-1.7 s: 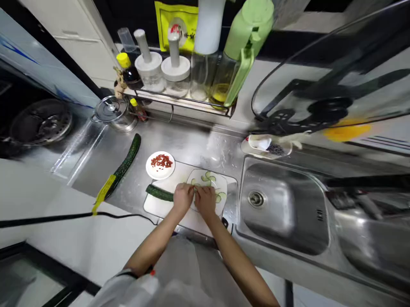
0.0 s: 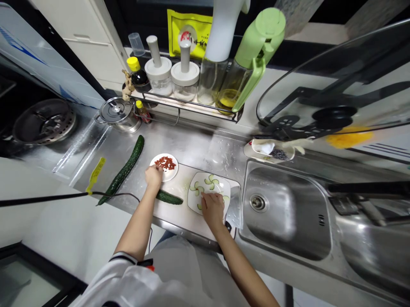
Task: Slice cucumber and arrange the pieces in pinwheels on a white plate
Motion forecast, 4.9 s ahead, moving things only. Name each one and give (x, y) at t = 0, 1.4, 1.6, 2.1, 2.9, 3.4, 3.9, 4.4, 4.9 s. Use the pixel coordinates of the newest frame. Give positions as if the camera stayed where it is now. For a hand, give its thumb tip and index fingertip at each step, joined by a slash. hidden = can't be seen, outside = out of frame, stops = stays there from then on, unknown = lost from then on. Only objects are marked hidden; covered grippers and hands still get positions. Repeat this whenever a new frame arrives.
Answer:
left hand: (160, 168)/(161, 169) (212, 183)/(211, 184) (211, 182)/(211, 183) (210, 183)/(211, 182) (156, 169)/(156, 166) (155, 164)/(156, 162) (157, 166)/(157, 166) (155, 166)/(155, 166) (156, 169)/(156, 169)
right hand: (204, 198)/(201, 193) (217, 191)/(215, 183) (216, 190)/(214, 183) (216, 191)/(214, 184) (212, 194)/(209, 189) (208, 197)/(205, 192) (211, 197)/(208, 193) stops

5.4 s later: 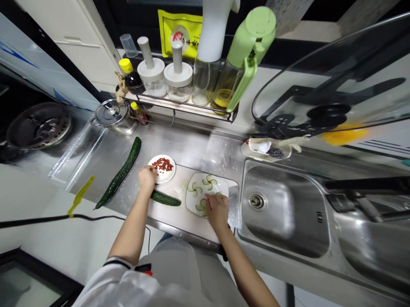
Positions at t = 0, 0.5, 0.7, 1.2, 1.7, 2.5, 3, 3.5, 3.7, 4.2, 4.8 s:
small red berry: hidden (174, 175) (195, 188) (214, 203) (221, 208) hidden hidden (219, 199) stops
left hand: (154, 170)/(155, 169) (174, 176)/(174, 175) (194, 189)/(195, 187) (213, 204)/(213, 201) (219, 210)/(220, 209) (218, 201)/(217, 201) (219, 201)/(218, 201) (181, 180)/(180, 175) (157, 175)/(149, 170) (155, 177)/(149, 171) (154, 169)/(152, 166)
right hand: (209, 200)/(205, 195) (207, 199)/(204, 194) (209, 198)/(205, 194) (219, 206)/(217, 205) (225, 209)/(222, 209) (224, 199)/(222, 199) (225, 198)/(222, 199) (229, 201)/(224, 198) (226, 200)/(221, 198) (222, 201)/(217, 198) (220, 202)/(215, 198)

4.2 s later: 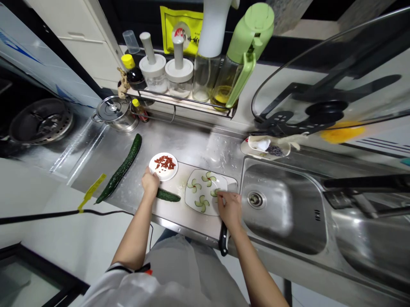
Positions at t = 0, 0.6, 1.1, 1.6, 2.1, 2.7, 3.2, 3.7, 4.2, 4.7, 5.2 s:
left hand: (155, 173)/(149, 167) (154, 165)/(153, 162) (154, 163)/(156, 162) (160, 170)/(161, 170) (198, 205)/(200, 206) (200, 204)/(201, 205) (200, 204)/(201, 204) (187, 192)/(189, 185) (182, 186)/(185, 184) (187, 188)/(189, 186) (188, 187)/(190, 185)
right hand: (221, 197)/(216, 194) (218, 198)/(214, 194) (217, 199)/(212, 196) (218, 200)/(213, 197) (212, 209)/(208, 207) (209, 211)/(205, 205) (208, 210)/(204, 205) (218, 210)/(216, 201) (224, 206)/(223, 200) (225, 204)/(222, 202) (226, 201)/(224, 199)

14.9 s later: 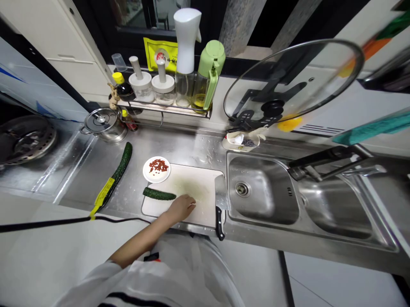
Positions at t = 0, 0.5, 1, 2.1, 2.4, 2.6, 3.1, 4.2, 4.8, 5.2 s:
empty white square plate: hidden hidden (271, 238) (202, 157) stops
cut cucumber piece: (160, 194) (160, 194) (160, 194) (160, 194) (160, 194) (160, 194) (160, 195) (188, 197) (194, 193) (194, 192)
black-handled kitchen knife: (220, 207) (220, 207) (220, 207) (220, 207) (220, 207) (220, 207) (220, 207) (212, 202) (203, 195) (199, 191)
left hand: (194, 205)/(196, 204) (192, 205)/(194, 205) (186, 203)/(188, 203) (182, 198)/(185, 198) (182, 198)/(184, 198) (178, 199)/(180, 197) (160, 192)/(151, 189) (184, 203)/(190, 195) (193, 197)/(197, 190) (195, 196)/(197, 191)

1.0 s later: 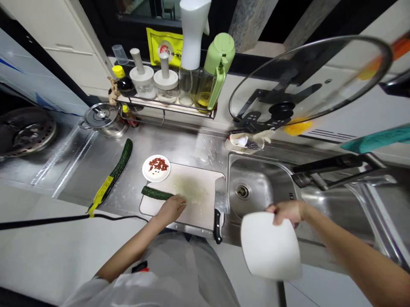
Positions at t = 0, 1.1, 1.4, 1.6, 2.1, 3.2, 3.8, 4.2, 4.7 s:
empty white square plate: (270, 246) (204, 157) stops
cut cucumber piece: (158, 194) (158, 194) (158, 194) (158, 194) (159, 194) (187, 198) (193, 194) stops
black-handled kitchen knife: (218, 210) (218, 210) (218, 210) (218, 210) (218, 210) (211, 205) (202, 197) (198, 192) (199, 193)
left hand: (184, 204)/(187, 204) (181, 199)/(183, 198) (180, 199)/(183, 199) (177, 199)/(179, 197) (159, 191)/(150, 188) (182, 204)/(189, 196) (192, 199)/(196, 191) (194, 197)/(196, 192) (195, 197)/(198, 193)
right hand: (275, 198)/(276, 197) (210, 163)/(212, 160) (211, 164)/(215, 166) (210, 165)/(217, 165) (214, 176)/(220, 175) (215, 223)/(215, 217) (209, 214)/(206, 208) (209, 209)/(202, 199) (210, 209)/(203, 202)

